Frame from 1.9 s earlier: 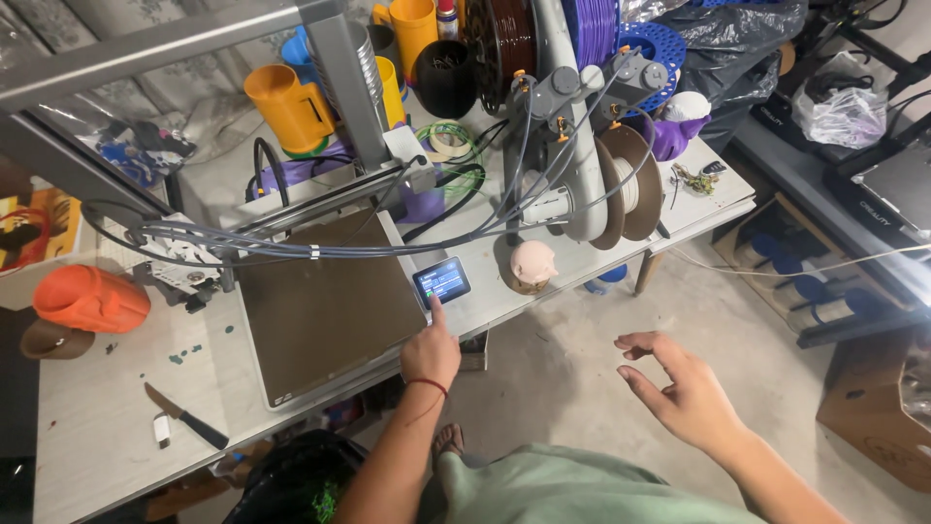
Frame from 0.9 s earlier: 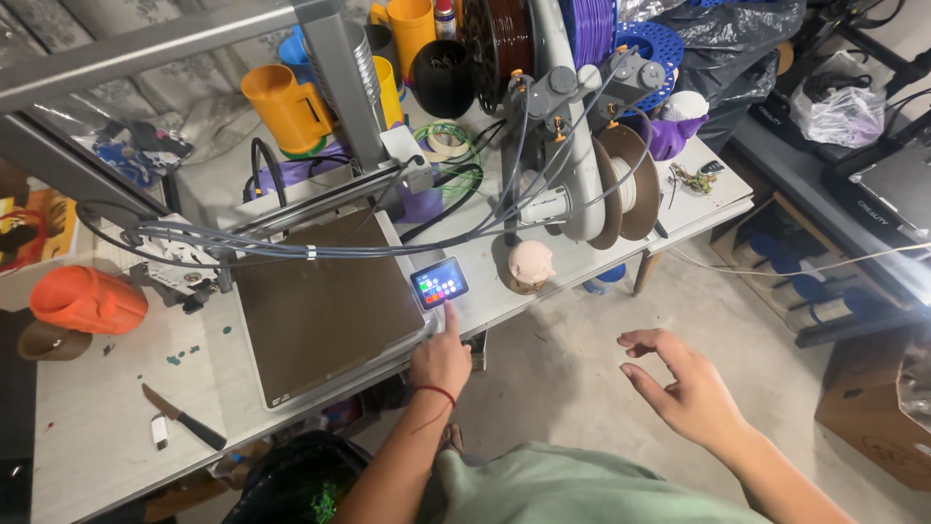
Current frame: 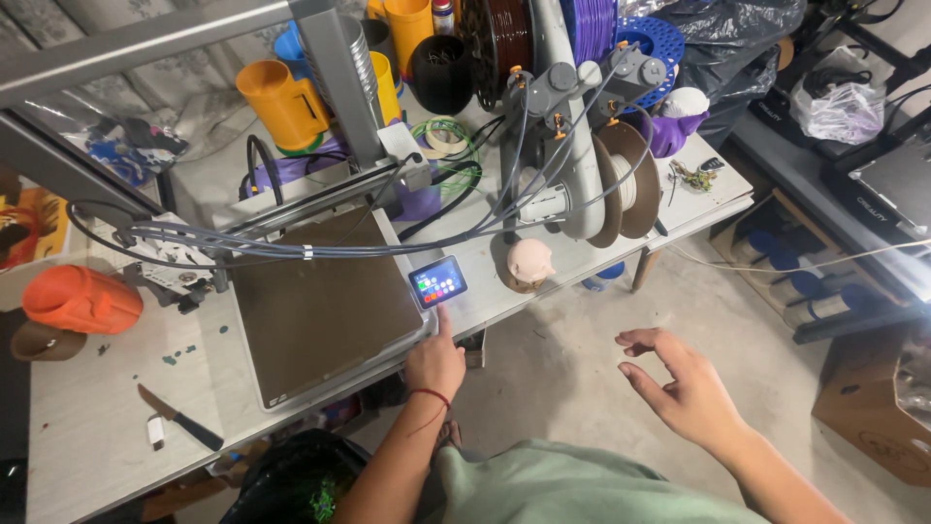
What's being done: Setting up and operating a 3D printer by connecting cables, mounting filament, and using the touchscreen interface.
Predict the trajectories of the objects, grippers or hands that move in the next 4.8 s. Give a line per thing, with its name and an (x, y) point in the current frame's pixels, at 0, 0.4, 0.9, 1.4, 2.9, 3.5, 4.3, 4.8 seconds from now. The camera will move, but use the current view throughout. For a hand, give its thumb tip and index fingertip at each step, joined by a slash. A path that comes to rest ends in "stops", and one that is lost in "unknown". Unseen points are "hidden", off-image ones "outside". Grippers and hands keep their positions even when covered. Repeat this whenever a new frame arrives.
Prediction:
left hand: (461, 349)/(440, 305) (465, 345)/(442, 303) (464, 325)/(460, 285) (479, 339)/(464, 294) (481, 350)/(470, 305) (466, 349)/(451, 305) (455, 345)/(435, 300) (465, 340)/(449, 297)

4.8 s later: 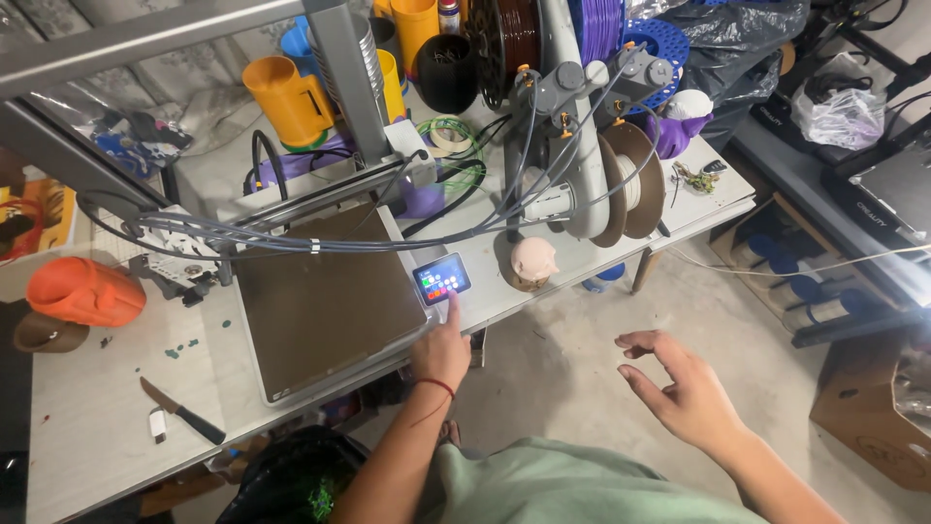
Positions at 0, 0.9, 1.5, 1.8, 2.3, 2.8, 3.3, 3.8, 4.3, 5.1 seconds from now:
left hand: (467, 336)/(452, 293) (467, 321)/(463, 281) (482, 331)/(469, 288) (475, 322)/(463, 281) (472, 317)/(457, 274) (467, 312)/(461, 273) (474, 340)/(455, 294) (456, 331)/(428, 288) (472, 342)/(445, 299) (479, 350)/(455, 303)

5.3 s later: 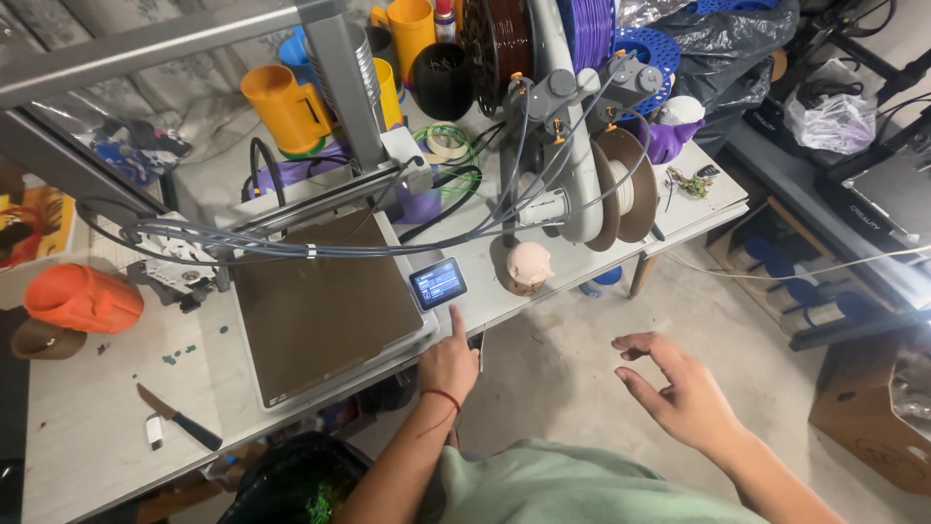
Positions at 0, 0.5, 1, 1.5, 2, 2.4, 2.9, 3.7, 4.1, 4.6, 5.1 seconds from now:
left hand: (475, 351)/(452, 306) (471, 346)/(446, 301) (467, 316)/(453, 273) (476, 316)/(463, 271) (489, 354)/(471, 307) (483, 353)/(465, 308) (481, 355)/(462, 310) (476, 349)/(457, 303) (475, 347)/(453, 303) (477, 343)/(457, 296) (480, 342)/(458, 290)

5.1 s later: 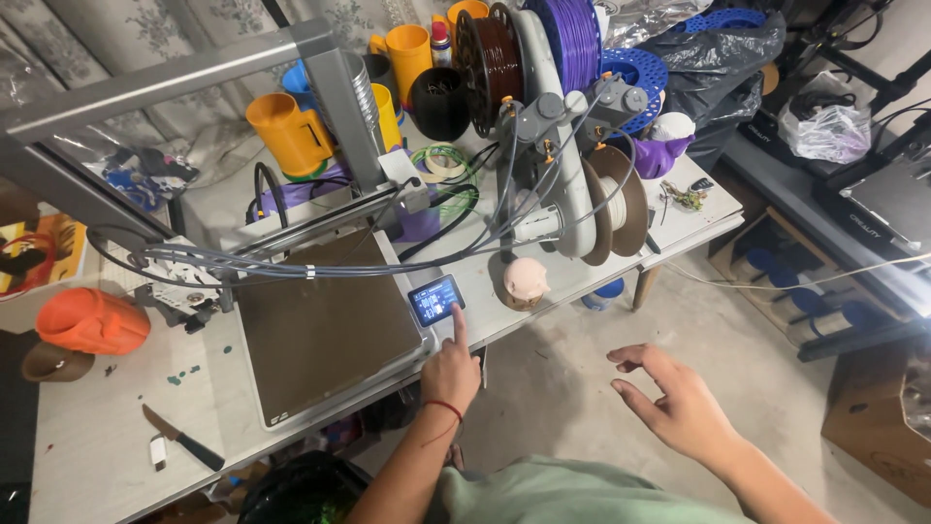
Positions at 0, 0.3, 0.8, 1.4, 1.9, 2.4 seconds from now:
left hand: (478, 359)/(454, 307) (476, 362)/(452, 311) (473, 362)/(446, 312) (501, 361)/(474, 311) (495, 364)/(469, 314) (471, 431)/(476, 373)
right hand: (619, 388)/(612, 363) (615, 388)/(608, 363) (623, 395)/(616, 372) (655, 406)/(647, 382) (651, 399)/(642, 376) (646, 362)/(648, 328)

